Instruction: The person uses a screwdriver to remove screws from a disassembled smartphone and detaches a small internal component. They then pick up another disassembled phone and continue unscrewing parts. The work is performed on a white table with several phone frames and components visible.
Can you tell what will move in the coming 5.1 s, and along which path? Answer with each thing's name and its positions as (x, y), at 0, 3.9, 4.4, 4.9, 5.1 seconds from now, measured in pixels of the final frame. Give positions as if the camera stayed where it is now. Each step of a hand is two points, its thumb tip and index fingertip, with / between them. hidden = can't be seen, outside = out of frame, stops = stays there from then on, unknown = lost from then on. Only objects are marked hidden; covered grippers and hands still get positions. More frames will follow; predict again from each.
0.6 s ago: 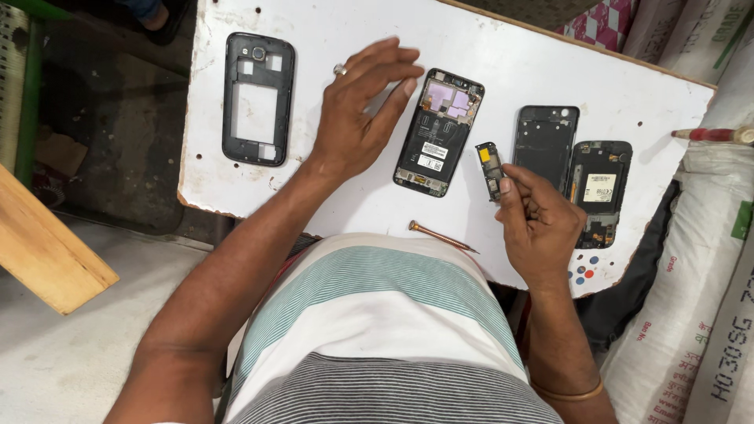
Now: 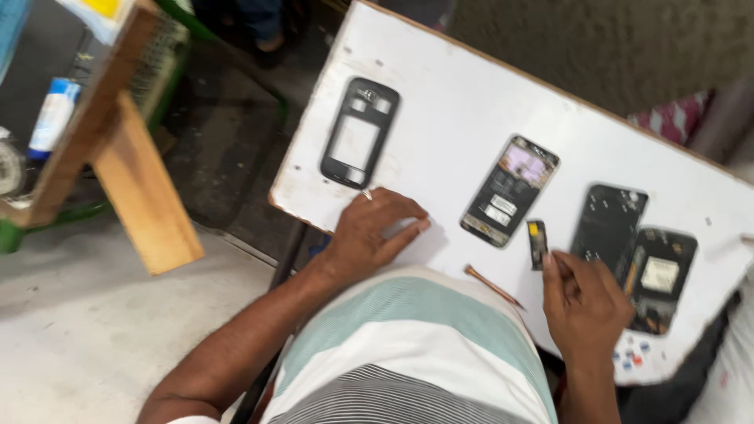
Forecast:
black phone mid-frame with cutouts: (359, 132) (442, 173) (444, 171) (447, 166) (440, 122)
small black module with yellow patch: (538, 245) hidden hidden hidden (558, 277)
left hand: (421, 225)/(420, 217) (429, 213)/(431, 170) (434, 210)/(431, 161) (438, 209)/(433, 160) (428, 168)/(417, 121)

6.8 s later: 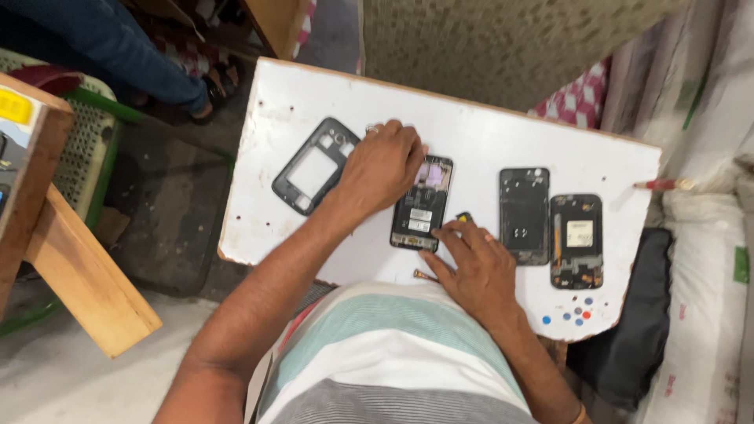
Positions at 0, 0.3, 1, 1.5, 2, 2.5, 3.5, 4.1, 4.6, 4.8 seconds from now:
open smartphone with purple pads: (422, 204) (420, 199) (415, 191) (411, 186) (413, 183) (412, 180) (412, 180) (415, 175) stops
small black module with yellow patch: (468, 225) (468, 225) (468, 225) (468, 225) (468, 225) (458, 204) (460, 214) (451, 213) (446, 211) (435, 212)
left hand: (424, 148)/(411, 150) (415, 155)/(414, 146) (396, 184)/(397, 157) (390, 181)/(392, 151) (391, 179)/(391, 145) (390, 184)/(388, 149) (391, 183)/(388, 150) (401, 180)/(398, 152) (417, 207)/(423, 168) (426, 224)/(433, 185)
right hand: (424, 255)/(438, 234) (420, 252)/(436, 232) (436, 246)/(448, 229) (490, 229)/(500, 219) (439, 221)/(446, 210) (460, 220)/(475, 209) (470, 222)/(469, 207) (466, 229)/(464, 208) (461, 231)/(456, 219) (452, 236)/(447, 221)

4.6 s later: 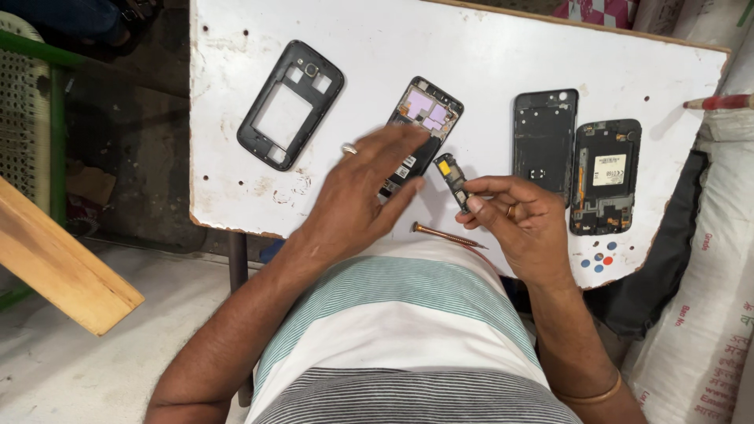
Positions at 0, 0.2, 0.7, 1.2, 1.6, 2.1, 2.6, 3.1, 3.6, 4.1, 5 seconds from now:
small black module with yellow patch: (455, 183) (440, 190) (408, 164) (403, 158) (408, 160) (415, 174) (419, 179) (418, 182) (419, 175) (424, 175) (416, 172)
copper precision screwdriver: (449, 237) (449, 237) (449, 237) (464, 235) (508, 231) (491, 222) (487, 223) (498, 194) (492, 178) (488, 171) (496, 208)
left hand: (419, 182)/(424, 132) (430, 203)/(438, 150) (402, 166)/(411, 139) (397, 162)/(395, 117) (404, 167)/(401, 126) (416, 186)/(409, 149) (419, 190)/(425, 171) (420, 190)/(426, 176) (422, 181)/(428, 158) (420, 173)/(436, 161) (418, 177)/(418, 139)
right hand: (474, 203)/(469, 186) (463, 210)/(457, 191) (460, 247)/(460, 227) (471, 241)/(477, 233) (478, 232)/(480, 213) (476, 216)/(471, 193) (468, 213)/(471, 197) (479, 186)/(473, 179) (483, 168)/(472, 170) (491, 159)/(473, 164) (481, 196)/(476, 188)

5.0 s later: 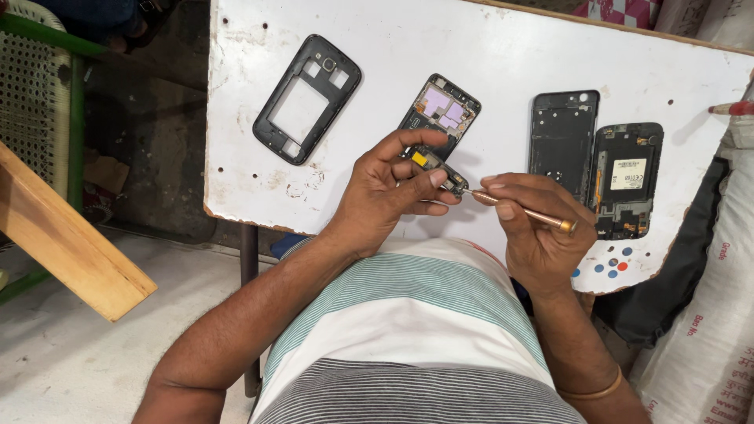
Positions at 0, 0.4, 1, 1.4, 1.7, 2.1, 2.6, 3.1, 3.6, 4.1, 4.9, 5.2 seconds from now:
small black module with yellow patch: (437, 171) (438, 169) (458, 161) (464, 172) (460, 161) (451, 153) (448, 158) (439, 156) (441, 159) (442, 161) (444, 153) (446, 157)
copper precision screwdriver: (520, 208) (508, 210) (505, 209) (513, 210) (529, 198) (500, 217) (491, 218) (467, 226) (472, 227) (509, 201) (539, 187) (501, 177)
left hand: (440, 176)/(441, 139) (443, 187)/(443, 155) (439, 187)/(449, 161) (446, 196)/(453, 172) (442, 188)/(450, 162) (440, 187)/(436, 119) (441, 187)/(436, 118) (433, 178)/(422, 123) (435, 182)/(425, 133) (436, 184)/(427, 128) (435, 174)/(429, 118) (441, 180)/(431, 122)
right hand: (504, 197)/(498, 189) (494, 203)/(489, 187) (488, 206)/(490, 187) (491, 201)/(490, 188) (509, 194)/(505, 180) (476, 204)/(480, 191) (472, 204)/(476, 191) (452, 214)/(453, 204) (458, 208)/(460, 195) (492, 199)/(486, 184) (520, 187)/(513, 172) (454, 198)/(468, 173)

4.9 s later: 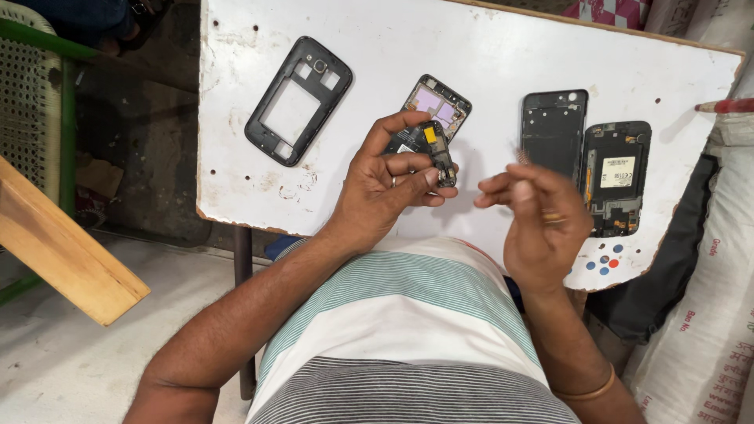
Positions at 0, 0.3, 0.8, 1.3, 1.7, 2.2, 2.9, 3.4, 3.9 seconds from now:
small black module with yellow patch: (439, 153) (441, 157) (449, 158) (475, 192) (468, 193) (385, 116) (419, 157) (450, 180) (470, 185)
copper precision screwdriver: (533, 186) (495, 176) (496, 177) (493, 208) (504, 192) (519, 173) (527, 177) (483, 173) (514, 173)
tiny rectangular phone speaker: hidden hidden hidden hidden hidden (495, 175) (489, 158) stops
left hand: (431, 174)/(424, 118) (436, 180)/(426, 123) (434, 175)/(429, 127) (454, 202)/(465, 201) (462, 205)/(461, 203) (382, 141)/(391, 132) (396, 174)/(403, 141) (415, 192)/(437, 177) (393, 180)/(404, 169)
right hand: (514, 186)/(507, 172) (450, 197)/(463, 173) (464, 196)/(474, 185) (466, 214)/(474, 216) (463, 217)/(480, 198) (491, 184)/(499, 180) (495, 199)/(504, 180) (472, 184)/(464, 186) (490, 188)/(491, 187)

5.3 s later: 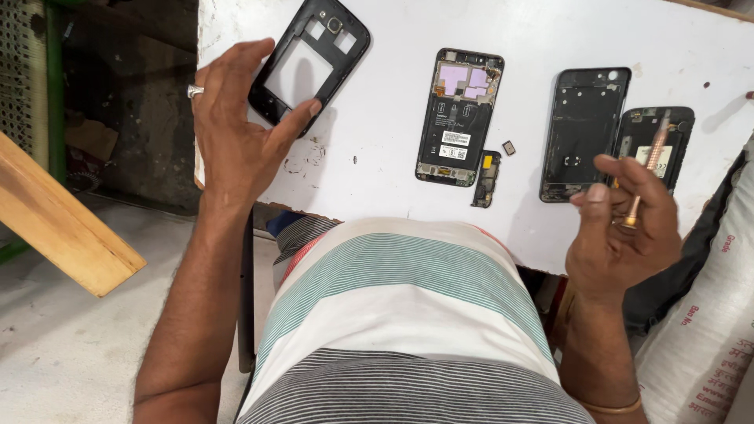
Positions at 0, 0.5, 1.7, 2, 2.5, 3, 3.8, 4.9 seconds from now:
black phone mid-frame with cutouts: (309, 65) (356, 82) stops
copper precision screwdriver: (649, 168) (651, 167) (659, 194) (600, 174) (595, 138) (552, 161) (509, 167) (524, 169)
black phone back cover: (584, 134) (584, 134) (587, 121) (584, 119) stops
tiny dark phone component: hidden hidden hidden hidden hidden (512, 176) (465, 188) (480, 192)
left hand: (319, 109)/(275, 54) (367, 124)/(330, 83) (302, 89)/(299, 83) (310, 87)/(306, 81) (307, 90)/(301, 83) (352, 137)/(345, 126) (451, 194)/(453, 181) (466, 196)/(470, 187)
right hand: (600, 184)/(622, 166) (598, 179)/(625, 164) (556, 192)/(657, 174) (530, 190)/(596, 157) (558, 158)/(579, 135) (512, 188)/(528, 166) (480, 204)/(488, 170) (491, 198)/(505, 174)

